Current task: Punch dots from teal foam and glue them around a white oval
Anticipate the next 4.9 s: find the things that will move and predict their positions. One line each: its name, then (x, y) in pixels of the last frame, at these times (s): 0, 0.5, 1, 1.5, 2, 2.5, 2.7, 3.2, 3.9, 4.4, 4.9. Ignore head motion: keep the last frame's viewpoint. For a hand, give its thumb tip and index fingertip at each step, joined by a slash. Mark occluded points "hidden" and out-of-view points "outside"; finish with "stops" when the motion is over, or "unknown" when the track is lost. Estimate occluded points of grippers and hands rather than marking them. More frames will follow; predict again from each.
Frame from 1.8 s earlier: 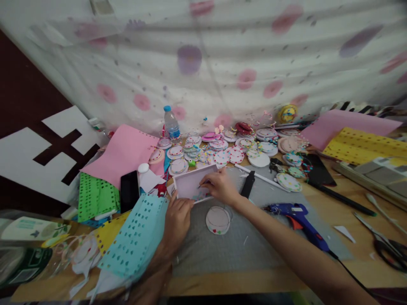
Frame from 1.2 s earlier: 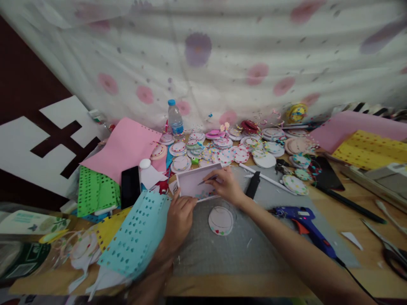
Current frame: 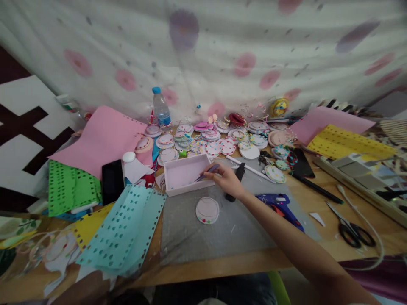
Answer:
shallow pale pink box: (188, 174) (190, 179) (188, 182) (189, 181) (191, 182) (192, 182) (191, 183) (192, 183) (192, 182) (193, 182) (188, 177)
purple tweezers: (208, 172) (218, 188) (201, 185) (202, 181) (212, 186) (208, 187) (207, 186) (206, 187) (201, 189) (200, 188) (210, 175)
right hand: (204, 173)/(204, 173) (209, 191)/(206, 190) (201, 185)/(195, 188) (201, 181)/(198, 182) (210, 185)/(207, 186) (207, 187)/(202, 190) (207, 185)/(203, 187) (203, 188)/(200, 189) (199, 189)/(193, 191) (198, 187)/(194, 189) (207, 175)/(207, 175)

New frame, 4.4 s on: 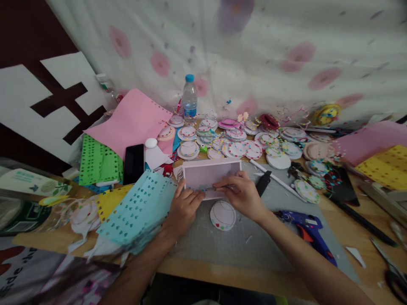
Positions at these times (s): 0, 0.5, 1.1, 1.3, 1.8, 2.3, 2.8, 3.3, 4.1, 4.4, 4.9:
purple tweezers: (222, 188) (237, 177) (236, 170) (237, 171) (237, 171) (270, 193) (246, 237) (287, 243) (237, 249) (207, 236) (198, 216)
tiny teal foam dot: hidden hidden hidden hidden hidden hidden (235, 221) (234, 228) (230, 233) (196, 208) (189, 193)
left hand: (197, 200)/(207, 196) (196, 192)/(204, 192) (208, 169)/(210, 172) (207, 170)/(210, 170) (207, 168)/(206, 170) (215, 189)/(218, 190) (236, 224)/(239, 224) (227, 228)/(233, 231) (236, 243)/(244, 258) (205, 216)/(209, 230) (197, 199)/(200, 210)
right hand: (219, 186)/(214, 188) (234, 177)/(233, 176) (232, 170)/(231, 169) (232, 171)/(232, 169) (234, 171)/(233, 169) (262, 192)/(257, 192) (272, 272)/(256, 263) (280, 243)/(281, 243) (261, 296)/(240, 281) (257, 253)/(248, 238) (248, 229)/(245, 222)

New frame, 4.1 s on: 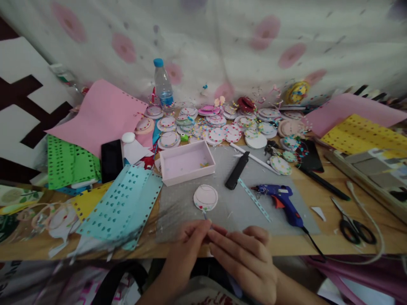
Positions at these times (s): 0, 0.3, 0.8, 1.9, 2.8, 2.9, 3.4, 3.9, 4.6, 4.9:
purple tweezers: (210, 225) (186, 219) (178, 202) (190, 237) (197, 218) (197, 218) (197, 220) (193, 229) (192, 232) (196, 233)
blue hot glue gun: (282, 197) (282, 197) (282, 197) (281, 194) (247, 199) (247, 200) (246, 200) (245, 200) (257, 200) (292, 194)
tiny teal foam dot: (204, 212) (175, 195) (168, 182) (200, 207) (205, 204) stops
left hand: (209, 220)/(218, 232) (183, 201)/(189, 213) (176, 186)/(181, 197) (202, 211)/(198, 229) (205, 210)/(199, 229) (205, 210)/(199, 228) (206, 210)/(200, 229) (205, 210)/(200, 229) (204, 210)/(199, 228) (207, 211)/(203, 231)
right hand: (228, 258)/(210, 251) (230, 225)/(222, 214) (223, 206)/(222, 201) (277, 203)/(292, 201) (237, 209)/(247, 203) (237, 209)/(247, 203) (236, 209)/(246, 203) (237, 209)/(246, 203) (249, 208)/(260, 203) (281, 204)/(299, 198)

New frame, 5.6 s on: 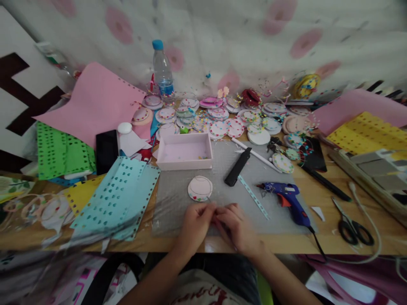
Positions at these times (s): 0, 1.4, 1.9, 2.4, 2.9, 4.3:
purple tweezers: (216, 217) (236, 201) (235, 202) (235, 202) (236, 202) (227, 209)
left hand: (217, 202)/(217, 220) (196, 213)/(202, 193) (198, 226)/(206, 222) (200, 227)/(207, 219) (215, 237)/(218, 210) (206, 227)/(207, 204)
right hand: (218, 219)/(214, 225) (228, 196)/(238, 199) (227, 196)/(237, 198) (227, 197)/(237, 199) (227, 197)/(238, 199) (220, 205)/(227, 209)

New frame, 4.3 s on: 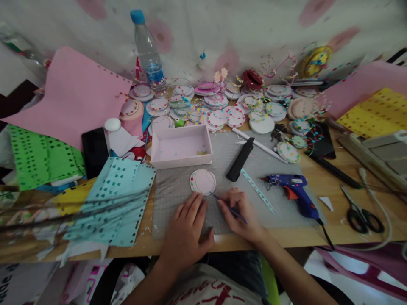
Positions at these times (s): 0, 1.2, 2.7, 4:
purple tweezers: (231, 208) (228, 207) (202, 161) (230, 164)
left hand: (209, 227)/(208, 203) (208, 229)/(209, 204) (163, 172)/(164, 173) (167, 172)/(169, 160)
right hand: (222, 204)/(231, 208) (223, 206)/(231, 209) (198, 162)/(196, 164) (211, 168)/(233, 160)

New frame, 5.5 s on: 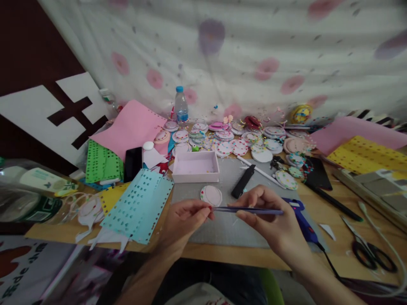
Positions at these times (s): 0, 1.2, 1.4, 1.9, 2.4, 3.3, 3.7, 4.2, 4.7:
purple tweezers: (249, 210) (241, 209) (233, 208) (196, 215) (201, 226) (205, 219) (205, 218) (205, 219) (202, 225)
blue hot glue gun: (297, 212) (297, 212) (297, 212) (289, 205) (274, 205) (247, 205) (247, 204) (246, 204) (253, 204)
tiny pink foam dot: (211, 208) (222, 189) (219, 189) (192, 190) (204, 202) (211, 205) stops
left hand: (209, 207)/(213, 209) (224, 196)/(233, 208) (227, 194)/(233, 212) (198, 194)/(197, 210) (207, 204)/(207, 219) (210, 214)/(207, 228) stops
right hand: (237, 211)/(252, 209) (248, 210)/(248, 222) (248, 220)/(245, 233) (276, 205)/(292, 199) unknown

